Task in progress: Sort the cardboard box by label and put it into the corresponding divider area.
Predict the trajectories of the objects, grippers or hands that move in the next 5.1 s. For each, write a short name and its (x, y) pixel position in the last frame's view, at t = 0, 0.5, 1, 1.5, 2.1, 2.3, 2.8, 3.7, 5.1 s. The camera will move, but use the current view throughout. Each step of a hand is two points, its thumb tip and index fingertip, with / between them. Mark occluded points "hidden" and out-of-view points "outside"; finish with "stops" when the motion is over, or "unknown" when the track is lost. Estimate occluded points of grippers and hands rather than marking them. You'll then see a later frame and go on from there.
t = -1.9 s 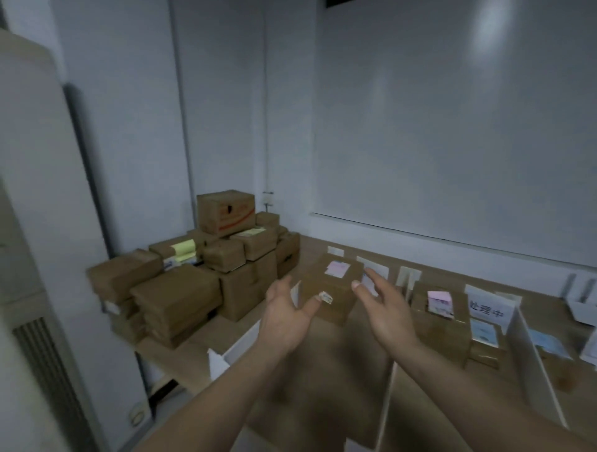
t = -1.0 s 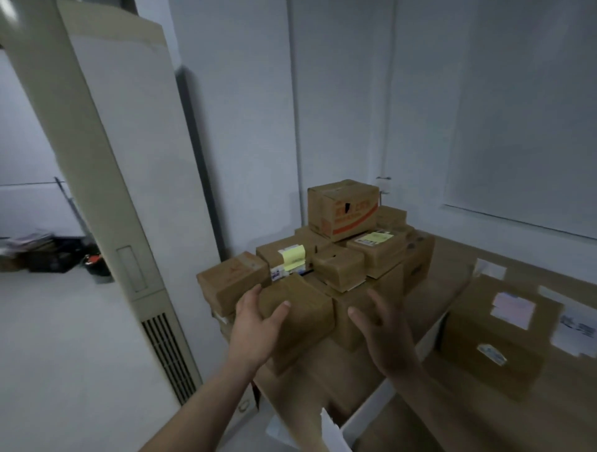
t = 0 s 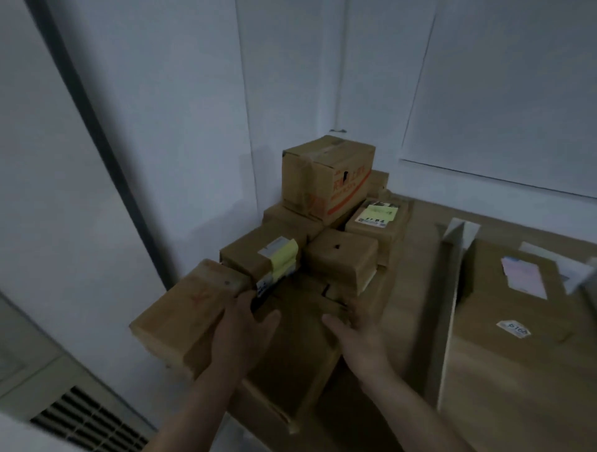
flat cardboard box with yellow 待处理 note: (292, 347) (297, 353) (303, 365) (316, 343) (300, 315) (296, 315) (302, 341) (360, 322) outside
left hand: (278, 309)/(255, 291) (291, 312)/(272, 294) (298, 311)/(267, 298) (298, 270)/(288, 286) (225, 271)/(253, 278) (211, 279)/(246, 294) (210, 276)/(253, 300) (287, 319)/(294, 299) outside
right hand: (319, 311)/(334, 297) (315, 317)/(331, 314) (331, 324)/(347, 322) (369, 297)/(362, 292) (386, 312)/(357, 297) (387, 315)/(360, 313) (372, 350)/(340, 339) (406, 372)/(416, 345) unknown

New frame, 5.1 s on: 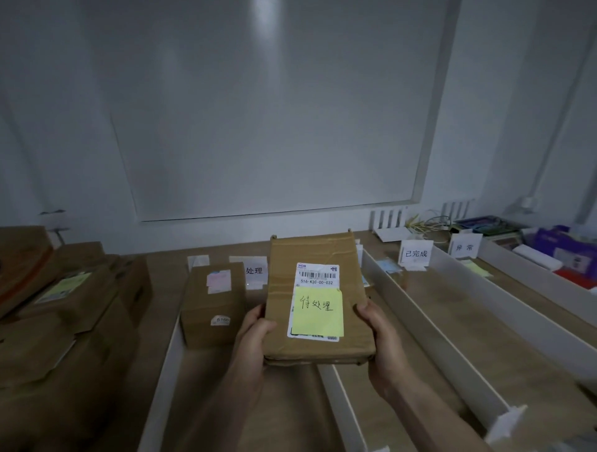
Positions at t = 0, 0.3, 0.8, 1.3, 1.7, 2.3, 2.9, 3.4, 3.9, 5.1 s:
flat cardboard box with yellow 待处理 note: (317, 300) (343, 287) (341, 274) (284, 287) (262, 324) (267, 355) (282, 347) (283, 341) (277, 332) (274, 307)
left hand: (272, 324)/(277, 305) (302, 298)/(307, 286) (303, 281)/(309, 271) (262, 289)/(264, 285) (233, 324)/(235, 321) (223, 352)/(227, 345) (250, 344)/(250, 336) (255, 337)/(252, 332) (257, 339)/(254, 333) (252, 316)/(250, 318)
right hand: (355, 308)/(351, 298) (374, 286)/(365, 281) (367, 267)/(361, 263) (313, 277)/(309, 275) (282, 311)/(284, 312) (274, 337)/(281, 339) (289, 325)/(292, 326) (289, 323)/(301, 322) (278, 343)/(286, 299) (280, 316)/(281, 296)

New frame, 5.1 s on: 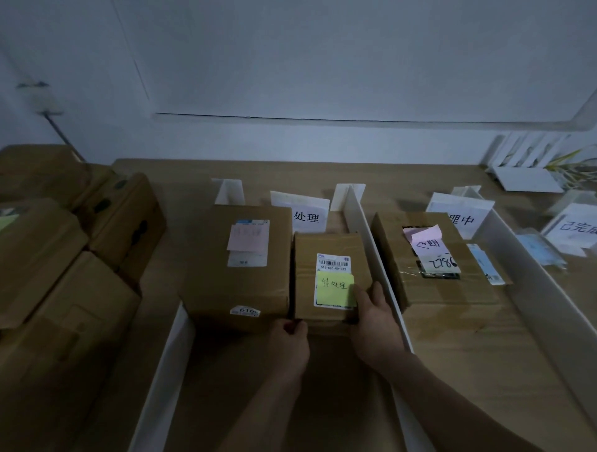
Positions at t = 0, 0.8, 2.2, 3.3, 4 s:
left hand: (301, 320)/(298, 319) (301, 324)/(296, 312) outside unknown
right hand: (348, 324)/(352, 286) (341, 321)/(353, 281) outside/(259, 386) unknown

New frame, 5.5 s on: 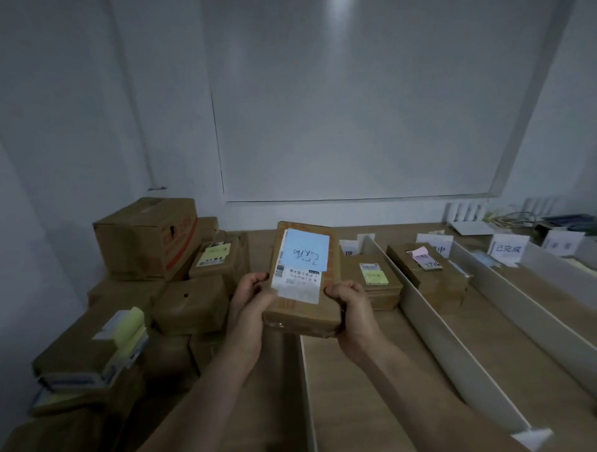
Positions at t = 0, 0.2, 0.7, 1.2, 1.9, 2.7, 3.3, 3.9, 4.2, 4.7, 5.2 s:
small cardboard box with blue 已完成 note: (303, 278) (312, 260) (357, 292) (489, 302) outside outside outside outside (563, 258) (521, 264) (513, 262)
left hand: (278, 288)/(274, 274) (297, 275)/(275, 265) (327, 271)/(334, 269) (464, 289)/(458, 281) outside outside outside outside (581, 266)/(580, 255) (548, 275)/(544, 265) (547, 274)/(536, 265)
right hand: (323, 291)/(333, 289) (319, 286)/(336, 272) (408, 291)/(388, 285) (527, 325)/(513, 319) outside outside outside outside (578, 261)/(565, 271) (535, 270)/(530, 275) (528, 267)/(521, 266)

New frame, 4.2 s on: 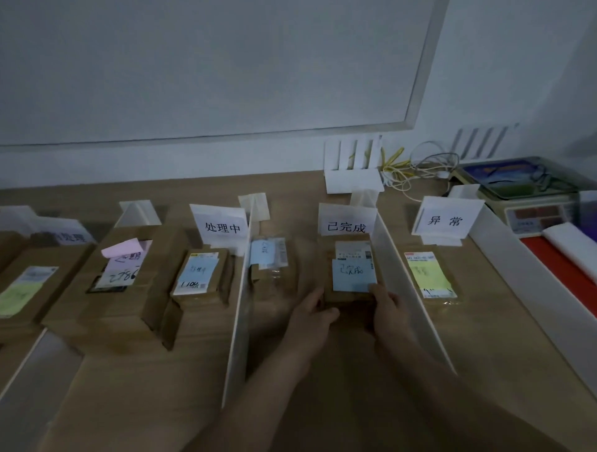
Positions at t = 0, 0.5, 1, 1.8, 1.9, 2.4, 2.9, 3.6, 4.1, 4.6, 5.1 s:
small cardboard box with blue 已完成 note: (351, 274) (327, 264) (319, 259) (317, 266) stops
left hand: (339, 307)/(341, 286) (327, 300)/(328, 280) (326, 297)/(324, 275) (320, 303)/(316, 281) (320, 303)/(311, 281) (233, 358)/(241, 326) outside unknown
right hand: (368, 285)/(369, 290) (346, 275)/(348, 279) (336, 270)/(338, 264) (349, 271)/(341, 278) (355, 273)/(345, 280) (338, 304)/(316, 313) outside/(264, 357) unknown

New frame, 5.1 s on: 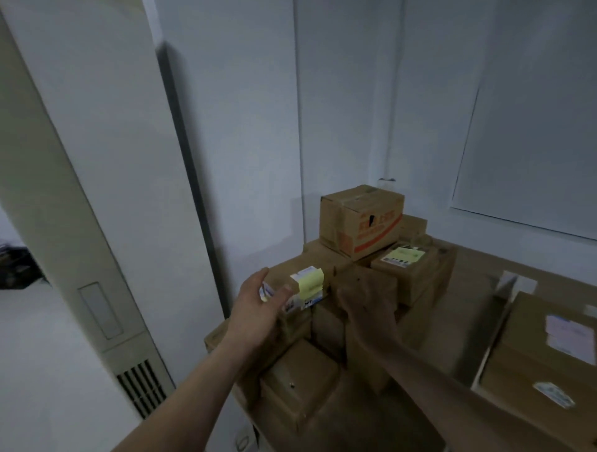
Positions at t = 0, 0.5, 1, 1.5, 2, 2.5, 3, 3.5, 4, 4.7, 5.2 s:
small cardboard box with yellow 处理中 note: (295, 283) (308, 290) (311, 292) (306, 273) (308, 291) (312, 288) (333, 277) (459, 364) outside outside outside
left hand: (288, 282)/(268, 265) (283, 257)/(274, 246) (286, 265)/(281, 264) (273, 250)/(270, 250) (274, 258)/(273, 256) (272, 259)/(271, 255) (288, 248)/(286, 241) (391, 328)/(390, 313) outside outside outside
right hand: (342, 294)/(343, 286) (302, 282)/(309, 288) (287, 277)/(309, 277) (279, 269)/(297, 252) (277, 288)/(293, 268) (281, 291)/(306, 260) (288, 287)/(326, 256) (400, 424)/(512, 384) unknown

